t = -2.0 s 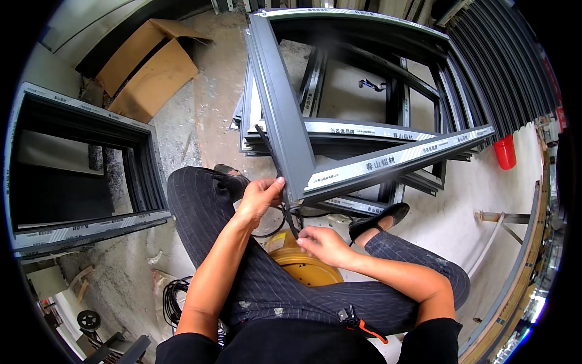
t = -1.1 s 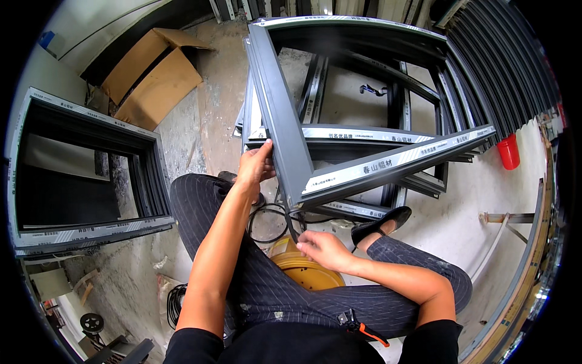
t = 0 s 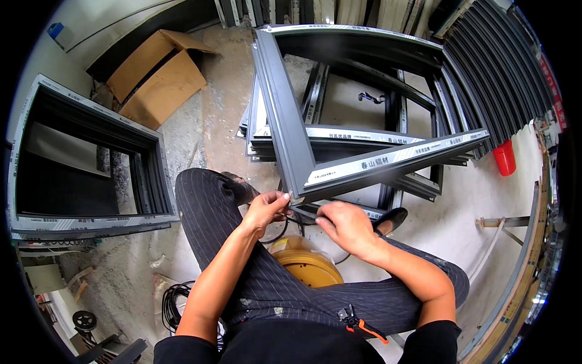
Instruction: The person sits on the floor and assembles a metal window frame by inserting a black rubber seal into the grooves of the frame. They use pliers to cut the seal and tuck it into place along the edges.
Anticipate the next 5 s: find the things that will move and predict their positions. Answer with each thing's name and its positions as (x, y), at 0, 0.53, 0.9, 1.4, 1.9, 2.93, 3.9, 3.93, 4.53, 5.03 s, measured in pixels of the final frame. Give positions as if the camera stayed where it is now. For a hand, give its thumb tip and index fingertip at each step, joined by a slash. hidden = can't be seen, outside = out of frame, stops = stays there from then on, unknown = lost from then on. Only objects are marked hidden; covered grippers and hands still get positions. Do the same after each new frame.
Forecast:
grey metal window frame: (360, 106) (357, 106) (357, 106) (358, 106) (358, 105) (326, 68) (320, 83) (319, 84) (334, 88) (336, 90)
black rubber seal strip: (305, 213) (308, 208) (310, 207) (313, 208) (348, 207) (321, 134) (335, 148) (335, 148) (369, 164) (369, 175)
left hand: (288, 195)/(289, 202) (289, 201)/(291, 206) (296, 202)/(295, 210) (303, 203)/(305, 206) (306, 201)/(310, 203) (208, 128)/(211, 135) (205, 118)/(208, 127) (204, 118)/(207, 127) (232, 128)/(232, 137) (212, 122)/(210, 131)
right hand: (321, 222)/(324, 216) (324, 205)/(330, 206) (326, 204)/(328, 204) (329, 208)/(331, 208) (408, 200)/(406, 198) (368, 120)/(369, 115) (396, 161)/(396, 148) (402, 162)/(400, 149) (446, 196)/(449, 183) (447, 198)/(449, 193)

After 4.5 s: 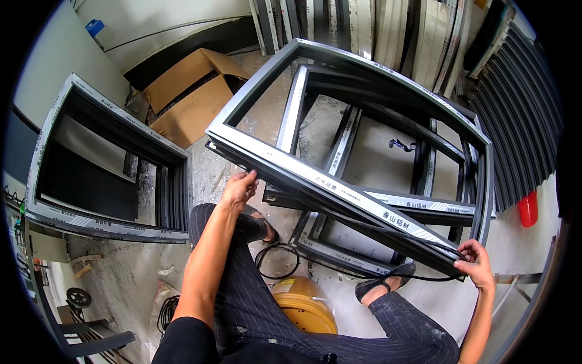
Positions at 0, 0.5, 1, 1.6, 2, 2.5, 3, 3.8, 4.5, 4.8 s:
grey metal window frame: (359, 146) (362, 147) (371, 148) (387, 150) (382, 147) (399, 157) (405, 159) (402, 160) (409, 164) (410, 164)
black rubber seal strip: (382, 229) (381, 239) (383, 234) (388, 243) (398, 258) (393, 251) (394, 247) (396, 251) (408, 256) (413, 264)
left hand: (256, 170)/(255, 178) (238, 158)/(235, 167) (271, 177)/(289, 201) (275, 181)/(284, 192) (280, 183)/(283, 193) (295, 191)/(296, 199) (316, 203)/(316, 209) (324, 208)/(325, 216) (369, 230)/(368, 237) (373, 232)/(372, 241)
right hand: (456, 267)/(461, 253) (456, 267)/(460, 262) (451, 269)/(453, 266) (446, 273)/(446, 275) (456, 286)/(449, 292) (439, 274)/(437, 283) (436, 273)/(437, 273) (434, 274)/(435, 274) (435, 276)/(435, 276) (437, 290)/(440, 285)

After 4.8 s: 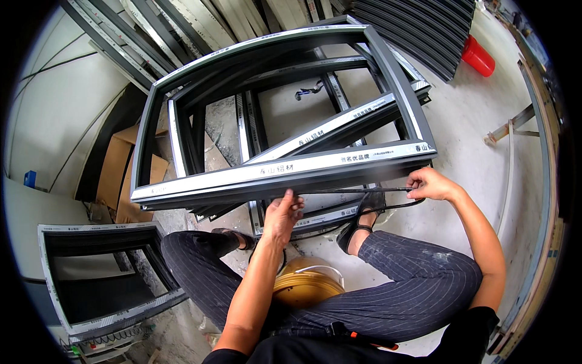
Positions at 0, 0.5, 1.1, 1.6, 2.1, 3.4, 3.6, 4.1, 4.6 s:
grey metal window frame: (277, 109) (277, 111) (256, 110) (236, 105) (242, 114) (242, 135) stops
black rubber seal strip: (355, 190) (358, 184) (357, 171) (295, 215) (362, 224) (316, 285) (319, 282) stops
left hand: (289, 189)/(297, 197) (293, 190)/(299, 198) (210, 158)/(204, 152) (190, 154)/(181, 150) (291, 200)/(299, 201) (217, 205)/(227, 208) (220, 208)/(230, 211) (236, 220)/(244, 225) (253, 232)/(260, 239)
right hand: (409, 196)/(410, 189) (409, 188)/(412, 182) (389, 148)/(393, 145) (326, 229)/(313, 218) (388, 238)/(384, 227) (341, 297)/(341, 290) (342, 293)/(341, 287) stops

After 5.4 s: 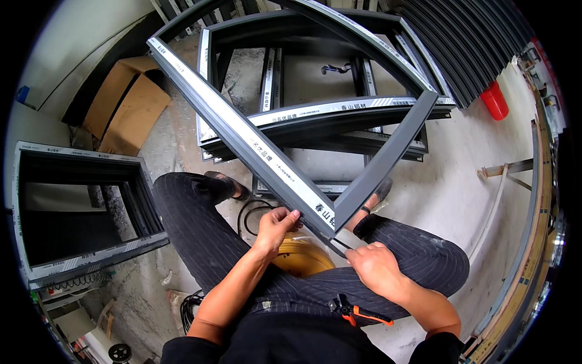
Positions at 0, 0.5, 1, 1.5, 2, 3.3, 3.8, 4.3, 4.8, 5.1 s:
grey metal window frame: (293, 86) (295, 88) (296, 88) (294, 81) (304, 95) (346, 93) stops
black rubber seal strip: (335, 249) (334, 247) (336, 248) (329, 248) (242, 215) (283, 231) (282, 229) (284, 227) (282, 226) (278, 223)
orange-handled pliers: (356, 311) (356, 311) (356, 311) (356, 311) (356, 311) (344, 296) (328, 281) (317, 286) (315, 247) (304, 246)
left hand: (298, 211)/(300, 220) (318, 231)/(317, 232) (318, 231)/(322, 237) (275, 189)/(291, 188) (249, 202)/(266, 204) (273, 225)/(278, 232) (274, 224)/(279, 230) (275, 224)/(280, 229) (275, 223)/(280, 229) (270, 221)/(276, 226)
right hand: (358, 262)/(355, 260) (356, 262)/(355, 260) (358, 261)/(358, 257) (363, 144)/(380, 152) (349, 204)/(362, 208) (346, 285)/(351, 270) (331, 285)/(327, 268) (319, 296)/(319, 270) (321, 264)/(311, 248) (308, 268)/(305, 248)

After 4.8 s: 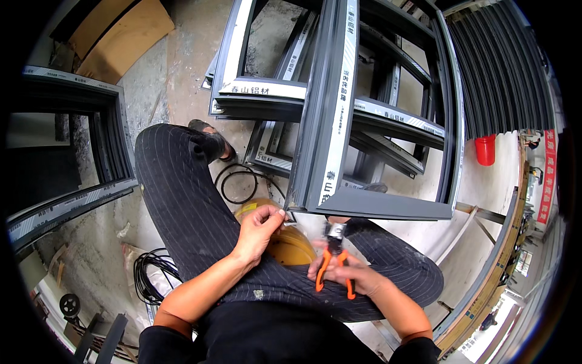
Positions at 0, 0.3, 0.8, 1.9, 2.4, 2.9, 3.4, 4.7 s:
grey metal window frame: (387, 98) (387, 98) (387, 98) (387, 98) (388, 96) (386, 93) (388, 97) (339, 83)
black rubber seal strip: (290, 217) (288, 215) (280, 207) (289, 216) (277, 219) (303, 224) (323, 214) (336, 198)
orange-handled pliers: (335, 255) (317, 248) (312, 230) (339, 312) (330, 311) stops
left hand: (283, 212)/(286, 219) (280, 209)/(284, 216) (279, 212)/(277, 216) (283, 212)/(282, 208) (288, 195)/(289, 201) (286, 195)/(286, 197) (288, 203)/(291, 208) (209, 122)/(211, 130)
right hand: (332, 270)/(314, 246) (310, 267)/(306, 243) (307, 246)/(304, 217) (334, 326)/(340, 305) (340, 299)/(344, 287) (305, 248)/(307, 238) (352, 225)/(355, 219) (393, 243)/(400, 233)

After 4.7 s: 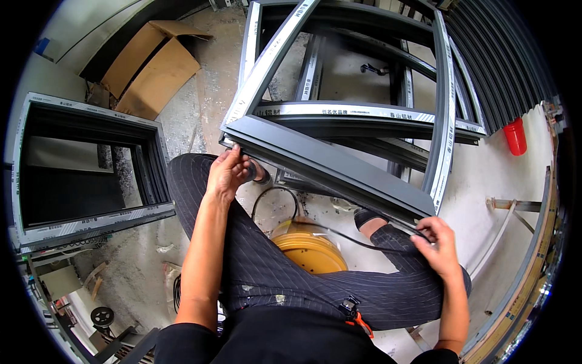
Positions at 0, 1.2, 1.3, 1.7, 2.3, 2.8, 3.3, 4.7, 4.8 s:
grey metal window frame: (346, 96) (362, 89) (362, 87) (355, 92) (363, 88) (366, 88) (365, 88) (326, 75) (329, 76)
black rubber seal strip: (350, 198) (382, 212) (382, 211) (383, 211) (391, 216) (400, 219) (402, 218) (294, 218) (297, 219)
left hand: (235, 144)/(238, 151) (312, 174)/(312, 185) (314, 175)/(314, 186) (237, 146)/(241, 156) (342, 188)/(341, 199) (371, 201)/(371, 214) (346, 190)/(347, 201) (267, 182)/(282, 187) (270, 182)/(287, 185)
right hand: (416, 239)/(421, 229) (434, 238)/(437, 233) (434, 238)/(437, 233) (434, 238)/(436, 233) (426, 238)/(428, 234) (427, 236)/(429, 232) (431, 236)/(434, 232) (303, 183)/(321, 172) (333, 180)/(350, 173)

